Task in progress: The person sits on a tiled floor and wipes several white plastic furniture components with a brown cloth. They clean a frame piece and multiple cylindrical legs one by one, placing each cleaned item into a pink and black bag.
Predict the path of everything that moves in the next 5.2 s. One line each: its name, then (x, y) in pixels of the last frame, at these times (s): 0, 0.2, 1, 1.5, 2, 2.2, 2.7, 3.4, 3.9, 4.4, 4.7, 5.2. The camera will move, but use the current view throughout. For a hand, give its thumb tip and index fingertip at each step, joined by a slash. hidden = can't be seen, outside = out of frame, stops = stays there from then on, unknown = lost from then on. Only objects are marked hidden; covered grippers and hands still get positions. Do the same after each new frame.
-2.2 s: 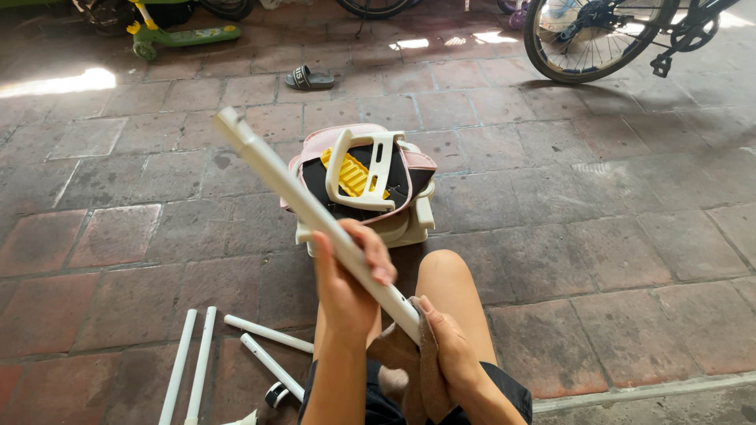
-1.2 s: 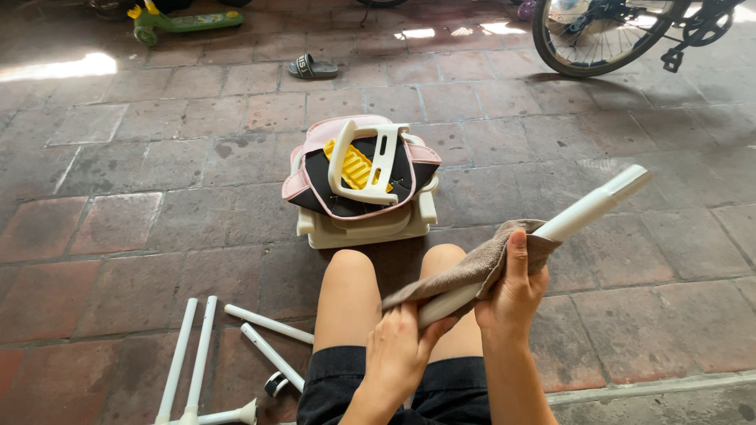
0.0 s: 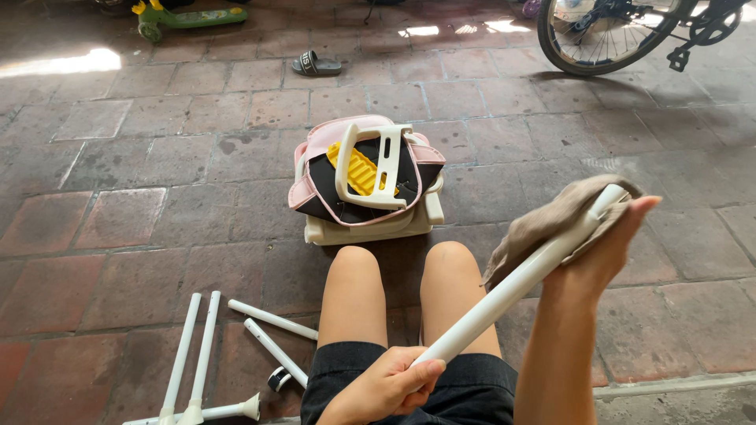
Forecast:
white plastic tube: (510, 287) (519, 282) (477, 229) (465, 182) (410, 233) (418, 235) (445, 242) (439, 206) (457, 248) (470, 217) (467, 206) (469, 119)
brown cloth: (555, 224) (566, 213) (497, 245) (429, 253) (454, 227) (477, 212) (521, 189) (386, 258) (488, 184) (470, 208) (538, 140) (428, 149)
left hand: (438, 362)/(429, 386) (423, 360)/(413, 393) (433, 316)/(430, 342) (444, 288)/(454, 297) (362, 226)/(322, 186) (383, 253)/(341, 245) (379, 286)/(364, 299) (398, 274)/(407, 289) (421, 336)/(407, 337) (409, 281)/(389, 277) (397, 279)/(388, 270) (406, 194)/(419, 209)
right hand: (650, 205)/(584, 205) (672, 193)/(619, 193) (552, 222)/(516, 202) (445, 232)/(434, 231) (430, 237)/(447, 230) (447, 214)/(473, 219) (591, 152)/(553, 162) (420, 224)/(408, 218) (554, 144)/(528, 138) (514, 163)/(506, 160) (596, 103)/(565, 102) (463, 125)/(447, 121)

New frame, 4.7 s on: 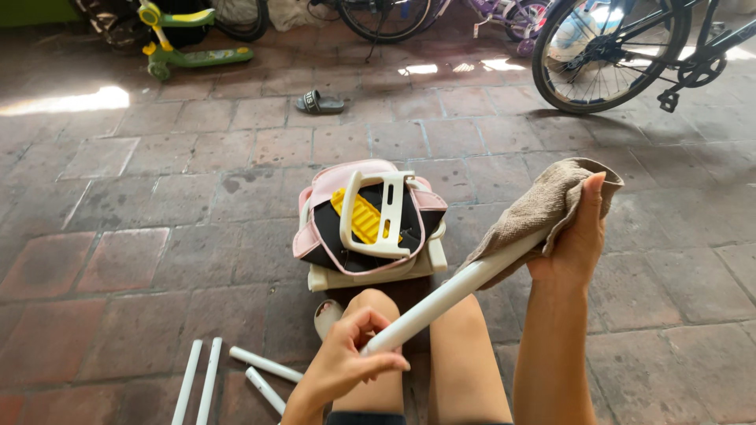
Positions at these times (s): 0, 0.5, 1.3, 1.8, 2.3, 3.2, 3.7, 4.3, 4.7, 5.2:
white plastic tube: (472, 277) (473, 185) (413, 237) (437, 242) (419, 209) (431, 182) (451, 226) (448, 231) (451, 248) (455, 243)
brown cloth: (543, 213) (431, 216) (455, 233) (492, 212) (524, 177) (417, 229) (469, 192) (477, 188) (463, 205) (478, 207)
left hand: (400, 351)/(391, 339) (408, 257)/(422, 271) (373, 238)/(347, 213) (401, 273)/(372, 259) (370, 262)/(367, 261) (377, 243)/(408, 249) (404, 287)/(414, 304) (385, 286)/(387, 318) (393, 295)/(407, 335) (387, 290)/(393, 329)
right hand: (602, 182)/(570, 176) (467, 195)/(450, 186) (439, 232)/(453, 241) (432, 229)/(455, 231) (583, 149)/(544, 150) (415, 212)/(412, 210) (518, 153)/(487, 158) (501, 150)/(488, 157) (514, 161)/(482, 159) (543, 187)/(503, 173)

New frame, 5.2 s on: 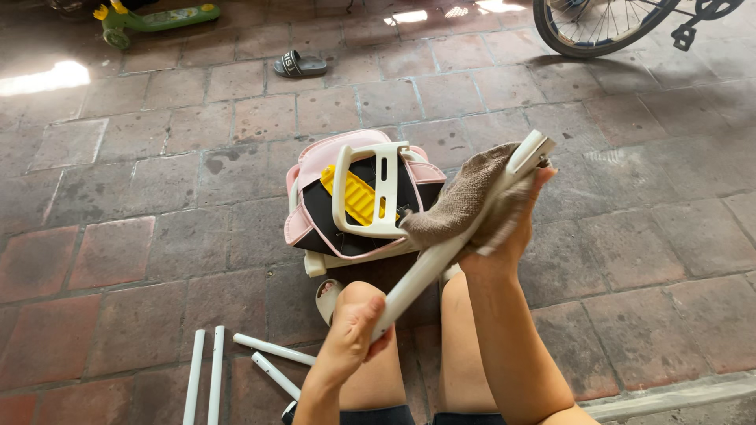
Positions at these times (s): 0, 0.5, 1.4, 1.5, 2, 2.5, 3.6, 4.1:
white plastic tube: (449, 242) (468, 188) (345, 228) (344, 233) (319, 232) (290, 238) (438, 238) (450, 246)
brown cloth: (472, 201) (410, 240) (462, 274) (438, 285) (395, 302) (410, 322) (539, 192) (473, 206)
left hand: (377, 295)/(387, 335) (418, 286)/(394, 273) (330, 206)/(340, 199) (321, 191)/(337, 209) (262, 178)/(288, 213) (209, 197)/(248, 228) (302, 254)/(310, 236) (414, 303)/(425, 332)
right hand: (549, 175)/(500, 158) (449, 195)/(435, 201) (367, 269)/(384, 248) (360, 287)/(370, 268) (359, 297)/(377, 278) (372, 302)/(373, 271) (644, 151)/(584, 142) (548, 132)/(491, 145)

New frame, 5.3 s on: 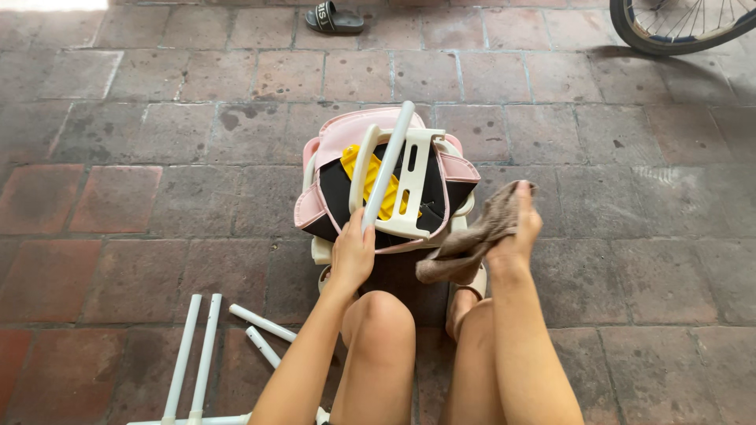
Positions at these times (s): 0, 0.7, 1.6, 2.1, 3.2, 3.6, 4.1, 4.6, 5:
white plastic tube: (387, 168) (378, 151) (388, 165) stops
brown cloth: (472, 238) (449, 237) (378, 220) (361, 242) (474, 299) (507, 309) (572, 298) (572, 293) (621, 346)
white plastic tube with rust stains: (267, 325) (267, 325) (267, 325) (276, 315) (444, 254) (566, 325) (549, 380) (552, 366) (565, 404)
left hand: (369, 223)/(364, 205) (376, 200)/(372, 177) (302, 355)/(305, 355) (321, 334)/(314, 346) (426, 327)/(429, 319) (491, 381)/(484, 351) (467, 403)/(456, 384) (469, 386)/(457, 366) (452, 400)/(454, 401)
right hand: (528, 184)/(511, 193) (478, 188)/(461, 188) (416, 213)/(393, 204) (380, 233)/(362, 231) (460, 280)/(450, 265) (547, 287)/(530, 281) (641, 288)/(596, 272) (641, 288)/(603, 260) (689, 310)/(642, 311)

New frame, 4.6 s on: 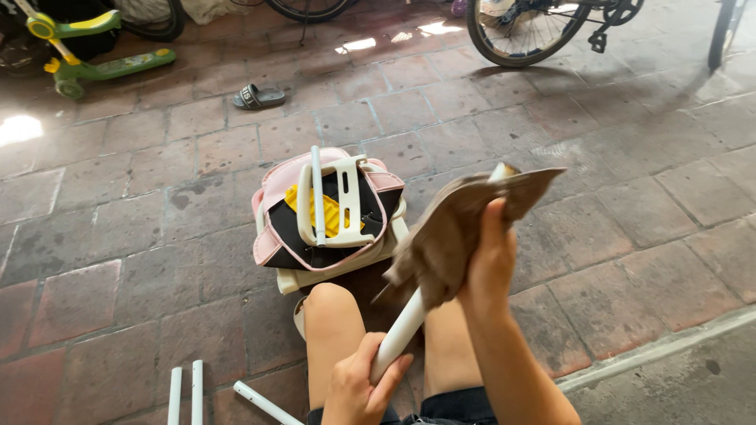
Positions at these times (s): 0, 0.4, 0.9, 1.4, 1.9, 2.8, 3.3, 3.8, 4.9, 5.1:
brown cloth: (455, 230) (491, 252) (461, 219) (388, 252) (375, 262) (392, 280) (364, 276) (379, 323) (447, 224) (461, 193)
white plastic tube with rust stains: (431, 281) (446, 309) (419, 279) (405, 228) (381, 208) (401, 205) (363, 238) (354, 294) (286, 249) (277, 230)
left hand: (405, 355)/(392, 340) (405, 383)/(411, 387) (386, 349)/(379, 347) (396, 318)/(405, 337) (384, 302)/(408, 333) (387, 325)/(385, 315) (320, 238)/(308, 207) (268, 184)/(279, 215) (77, 296)/(135, 297) (89, 306)/(147, 294)
right hand: (498, 204)/(470, 195) (524, 202)/(495, 216) (512, 189)/(455, 177) (403, 221)/(389, 218) (376, 235)/(365, 228) (402, 229)/(386, 225) (364, 262)/(356, 238) (370, 278)/(356, 280) (509, 204)/(475, 180) (495, 197)/(477, 174)

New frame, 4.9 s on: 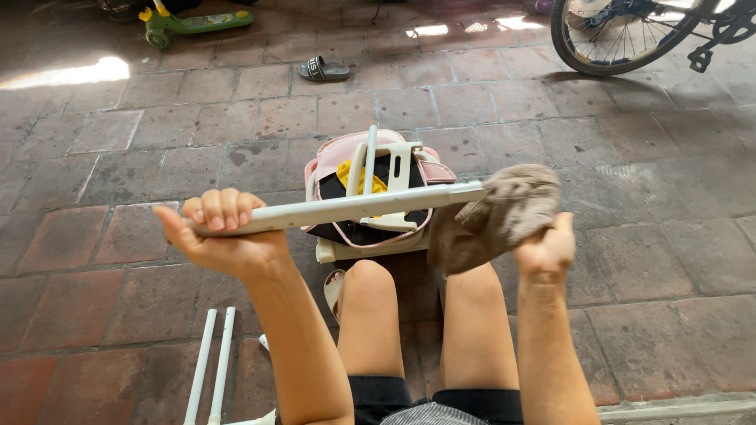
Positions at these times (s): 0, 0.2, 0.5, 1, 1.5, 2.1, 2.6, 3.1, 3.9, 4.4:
brown cloth: (496, 215) (519, 186) (467, 178) (616, 180) (513, 185) (530, 185) (556, 189) (496, 200) (447, 223) (434, 320)
white plastic tube with rust stains: (337, 209) (330, 189) (409, 191) (540, 222) (507, 191) (506, 196) (449, 220) (482, 205) (470, 163) (399, 229)
left hand: (153, 214)/(201, 224) (159, 226)/(209, 225) (268, 215)/(300, 215) (455, 280)/(438, 267) (447, 270)/(447, 293) (437, 275)/(413, 274) (377, 278)/(364, 263) (412, 274)/(431, 325) (431, 256)/(435, 255) (371, 204)/(408, 187)
right hand: (569, 205)/(536, 174) (555, 195)/(541, 168) (541, 161)/(513, 138) (700, 183)/(670, 160) (553, 182)/(535, 160) (572, 153)/(551, 147) (575, 166)/(586, 151) (533, 189)/(515, 160) (445, 213)/(437, 204) (413, 242)/(394, 244)

